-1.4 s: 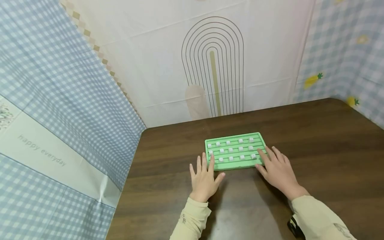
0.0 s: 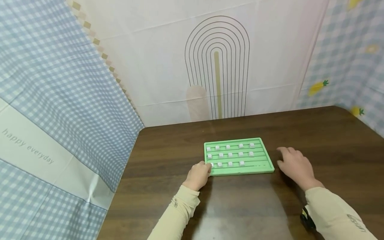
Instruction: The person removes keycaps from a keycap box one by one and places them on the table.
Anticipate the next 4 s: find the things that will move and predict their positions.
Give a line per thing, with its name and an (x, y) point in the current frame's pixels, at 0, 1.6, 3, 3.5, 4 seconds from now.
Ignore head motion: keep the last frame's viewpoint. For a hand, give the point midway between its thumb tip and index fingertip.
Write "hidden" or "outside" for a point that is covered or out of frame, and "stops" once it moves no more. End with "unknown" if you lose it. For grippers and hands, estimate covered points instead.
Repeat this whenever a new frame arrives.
white keycap: (230, 164) (230, 164) (284, 154) (292, 160) (300, 165)
right hand: (273, 156) (278, 156) (284, 155) (281, 154) (222, 162)

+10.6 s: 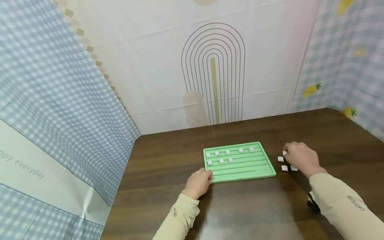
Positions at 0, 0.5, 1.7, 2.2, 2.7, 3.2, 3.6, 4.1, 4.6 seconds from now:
white keycap: (284, 153) hidden (290, 159) stops
white keycap: (230, 160) (230, 160) (238, 154) (299, 157) stops

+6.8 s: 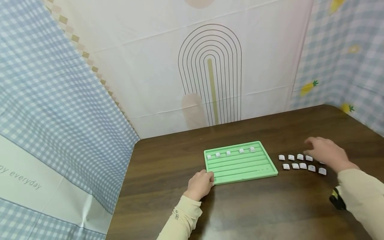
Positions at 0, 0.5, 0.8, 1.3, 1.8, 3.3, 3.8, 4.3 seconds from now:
white keycap: (252, 149) (252, 150) (251, 150) (273, 145) hidden (279, 149) stops
white keycap: (241, 151) (241, 151) (241, 151) (241, 151) (241, 151) hidden (289, 149) (289, 149)
right hand: (303, 149) (251, 149) (251, 150) (272, 146) (271, 145) unknown

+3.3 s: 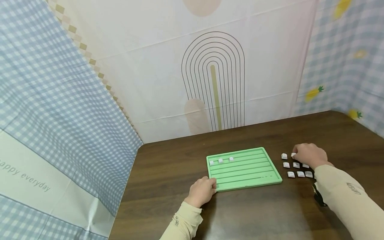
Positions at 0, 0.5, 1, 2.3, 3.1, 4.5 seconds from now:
white keycap: (231, 159) (231, 159) (231, 159) hidden (302, 155) hidden

